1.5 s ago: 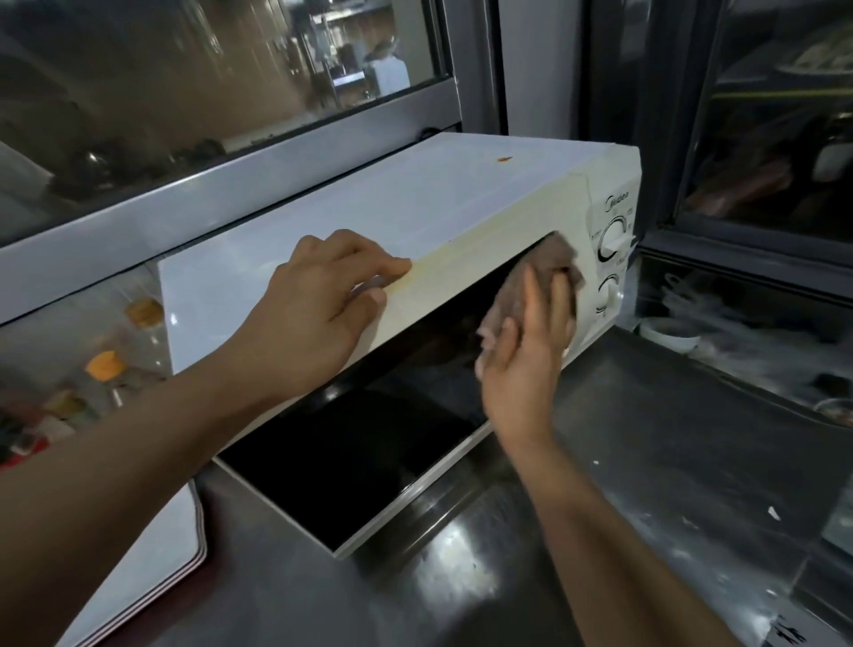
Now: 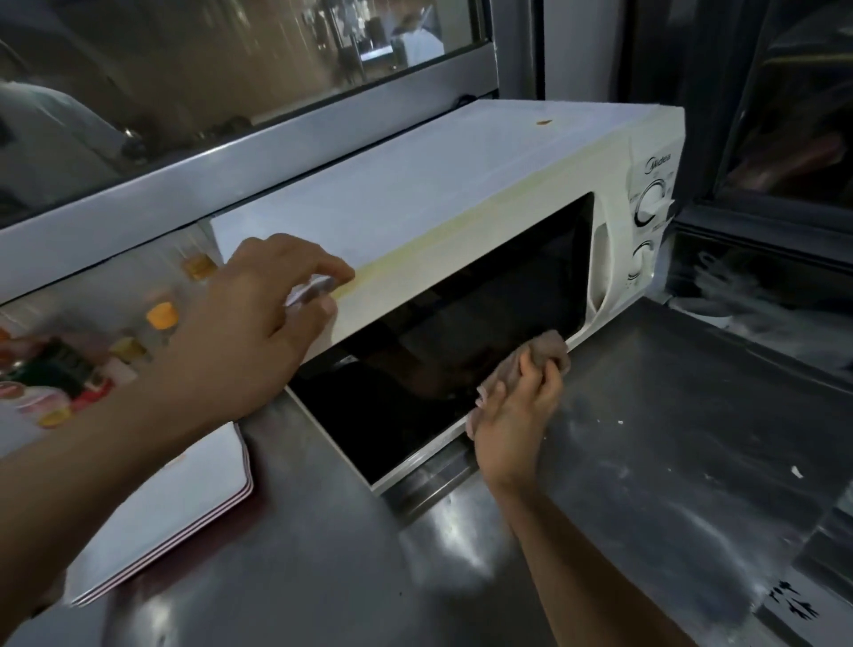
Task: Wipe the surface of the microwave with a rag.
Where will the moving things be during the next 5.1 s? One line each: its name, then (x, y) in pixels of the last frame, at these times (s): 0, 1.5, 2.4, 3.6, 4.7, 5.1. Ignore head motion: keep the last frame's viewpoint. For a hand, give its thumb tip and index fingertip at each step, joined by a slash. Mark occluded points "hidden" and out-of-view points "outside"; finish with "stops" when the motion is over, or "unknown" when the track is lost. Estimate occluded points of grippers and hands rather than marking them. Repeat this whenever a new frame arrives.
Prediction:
brown cleaning rag: (520, 370) (426, 432) (307, 409) (354, 445) (487, 424) (497, 415)
left hand: (329, 294)/(353, 272) (238, 372)/(282, 309) (212, 385)/(272, 317) (229, 398)/(270, 318) (248, 352)/(277, 319) (296, 315)/(311, 292)
right hand: (498, 381)/(523, 345) (435, 426)/(438, 410) (311, 390)/(325, 377) (339, 455)/(344, 439) (495, 405)/(492, 396) (509, 401)/(510, 387)

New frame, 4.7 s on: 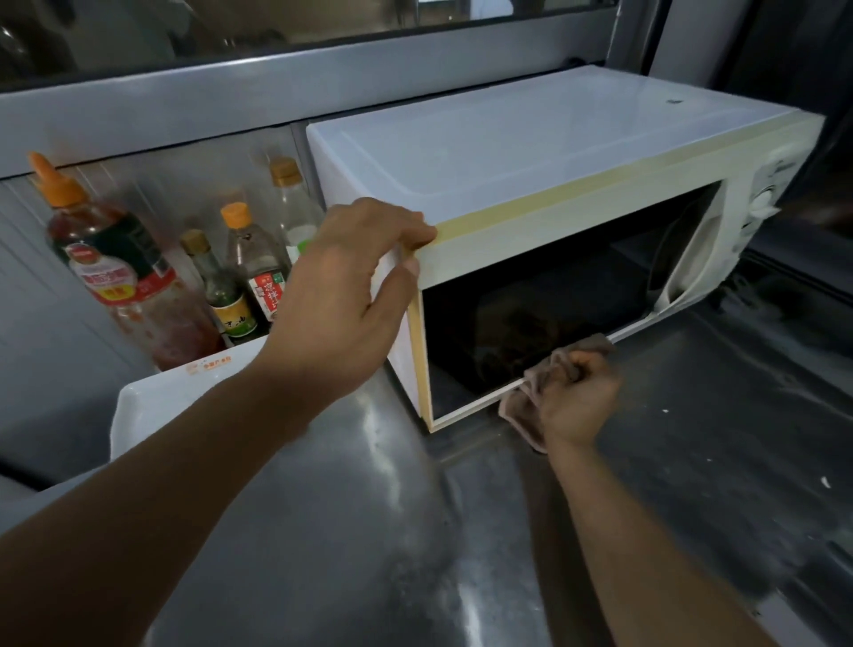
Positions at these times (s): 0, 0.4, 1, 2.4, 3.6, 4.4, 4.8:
brown cleaning rag: (544, 387) (552, 381) (600, 357) (438, 446) (449, 454) (224, 369) (311, 288)
left hand: (403, 256)/(429, 231) (448, 231)/(455, 213) (449, 224)/(456, 205) (370, 272)/(428, 220) (196, 420)/(236, 293) outside/(28, 234) (68, 298)/(137, 217)
right hand: (555, 370)/(555, 362) (567, 370)/(571, 357) (625, 334)/(626, 327) (468, 412)/(466, 406) (478, 424)/(468, 341) (265, 393)/(235, 276) (310, 305)/(340, 212)

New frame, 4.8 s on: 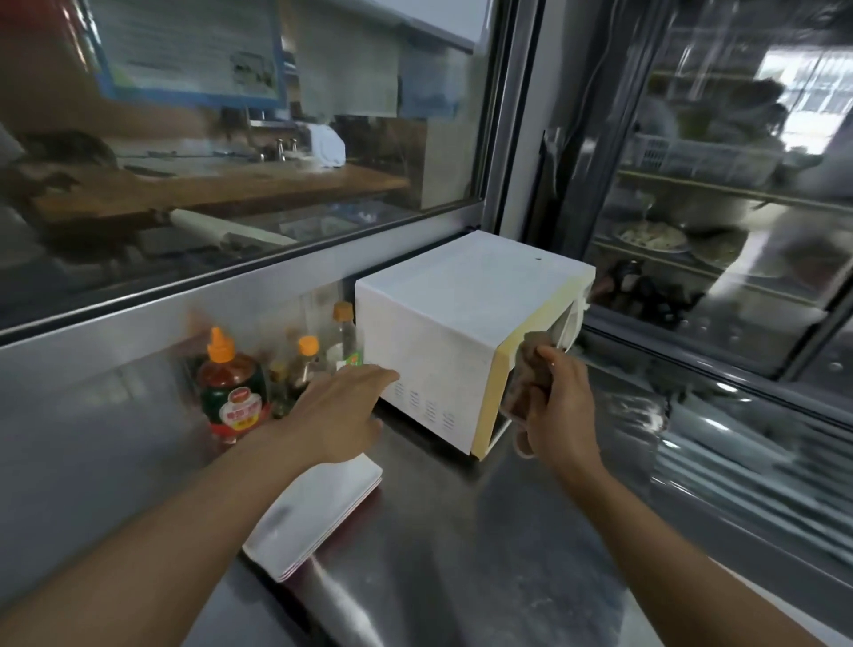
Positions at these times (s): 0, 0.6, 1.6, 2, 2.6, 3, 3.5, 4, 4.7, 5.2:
brown cleaning rag: (529, 376) (478, 335) (442, 345) (425, 317) (406, 317) (385, 305) (384, 303) (392, 355) (426, 334) (384, 365)
left hand: (384, 410)/(401, 360) (401, 359)/(415, 313) (384, 329)/(411, 291) (356, 310)/(380, 282) (351, 322)/(380, 277) (347, 331)/(378, 279) (346, 330)/(377, 288) (351, 329)/(380, 280) stops
right hand: (535, 382)/(536, 347) (488, 370)/(462, 340) (446, 381)/(423, 349) (432, 344)/(416, 317) (407, 351)/(392, 321) (386, 332)/(373, 310) (389, 340)/(372, 307) (398, 378)/(387, 359) (433, 362)/(420, 328) (389, 396)/(373, 369)

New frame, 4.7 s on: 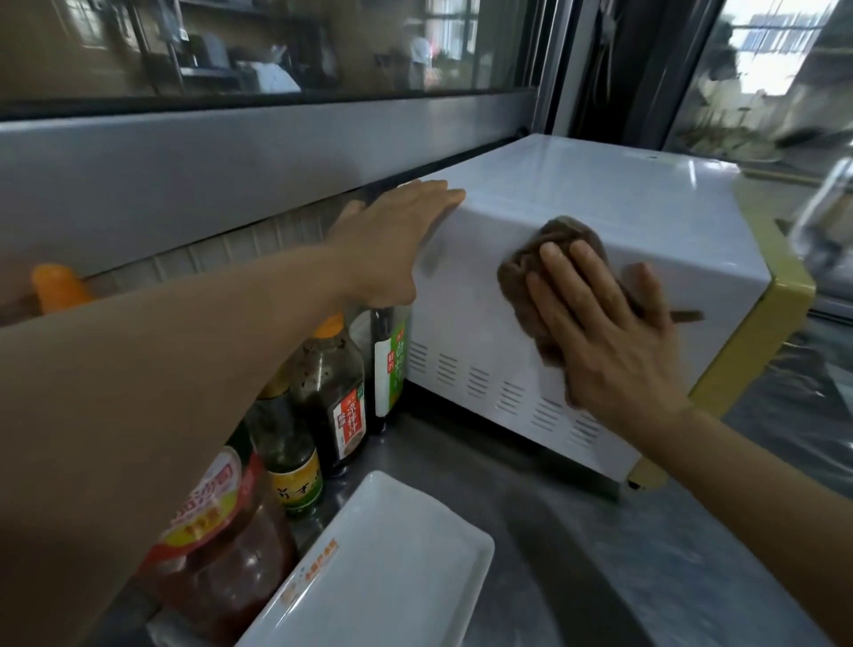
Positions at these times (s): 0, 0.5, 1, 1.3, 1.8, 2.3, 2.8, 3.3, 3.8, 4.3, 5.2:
brown cleaning rag: (553, 273) (442, 343) (434, 366) (515, 407) (518, 406) (516, 401) (604, 439) (536, 332) (706, 308) (671, 407) (620, 458)
left hand: (410, 292)/(457, 187) (404, 284)/(456, 185) (406, 283)/(457, 184) (407, 286)/(458, 184) (413, 288)/(455, 186) (489, 306)/(536, 201) (484, 309)/(531, 202) (473, 317)/(534, 206) (486, 315)/(531, 205) (484, 324)/(530, 208) (500, 327)/(533, 207)
right hand: (566, 327)/(543, 261) (459, 393)/(422, 351) (453, 405)/(409, 375) (551, 440)/(498, 403) (551, 441)/(504, 411) (542, 449)/(494, 409) (644, 478)/(589, 440) (562, 388)/(514, 340) (719, 351)/(717, 277) (626, 429)/(737, 376) (663, 444)/(720, 421)

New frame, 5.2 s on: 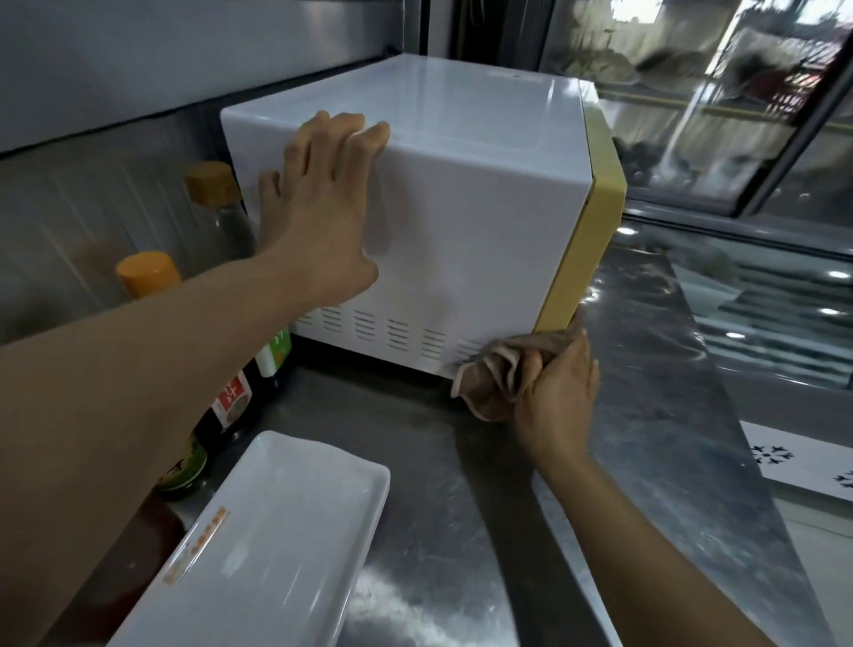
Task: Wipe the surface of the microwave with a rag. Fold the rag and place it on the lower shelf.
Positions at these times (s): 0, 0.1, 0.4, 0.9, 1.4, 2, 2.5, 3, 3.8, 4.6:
brown cleaning rag: (503, 374) (496, 386) (495, 398) (513, 415) (520, 350) (425, 357) (501, 380) (600, 182) (534, 421) outside
left hand: (368, 264)/(379, 128) (370, 263)/(378, 126) (369, 264)/(378, 129) (363, 264)/(375, 130) (371, 254)/(375, 127) (368, 256)/(377, 126) (368, 256)/(376, 127) (397, 238)/(385, 114) (473, 274)/(486, 153) outside/(807, 302)
right hand: (535, 354)/(581, 325) (528, 364)/(566, 343) (517, 377)/(551, 366) (540, 395)/(551, 381) (530, 365)/(513, 350) (418, 390)/(416, 379) (505, 409)/(482, 390) (619, 202)/(593, 172) (535, 381)/(543, 359) outside

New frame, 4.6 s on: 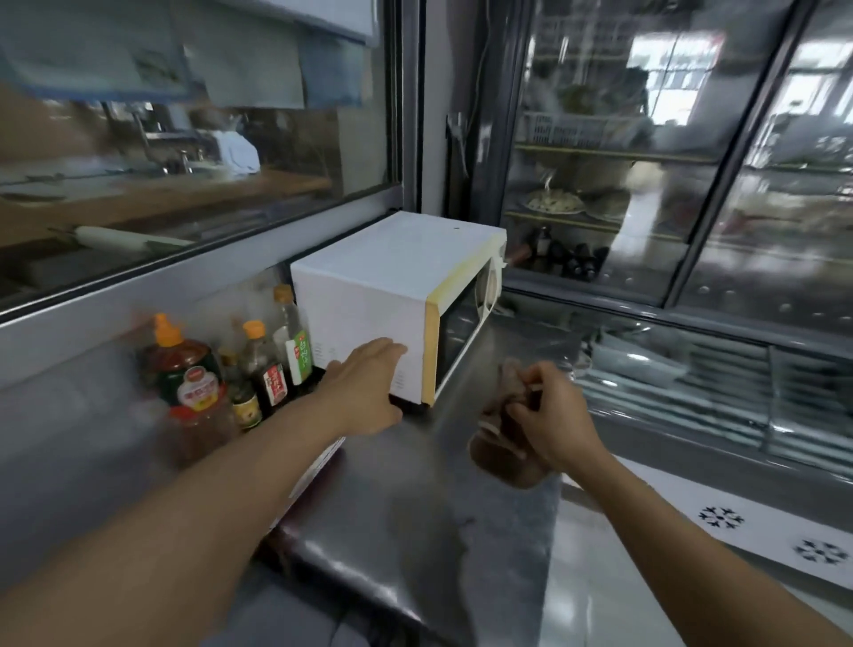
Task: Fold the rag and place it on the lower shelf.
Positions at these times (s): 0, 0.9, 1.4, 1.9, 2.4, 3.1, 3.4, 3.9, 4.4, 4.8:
brown cleaning rag: (507, 434) outside outside outside (821, 310) (752, 306) (714, 317) (677, 348) (643, 367) (631, 405)
left hand: (399, 410)/(402, 338) outside outside outside (796, 302)/(809, 289) (722, 297)/(744, 293) (688, 300)/(705, 307) (667, 350)/(629, 335) (638, 377)/(646, 377) (622, 411)/(632, 411)
right hand: (513, 402)/(517, 384) outside outside outside (826, 276)/(826, 280) (740, 281)/(748, 280) (701, 285)/(713, 287) (690, 337)/(666, 319) (631, 349)/(634, 348) (613, 384)/(611, 382)

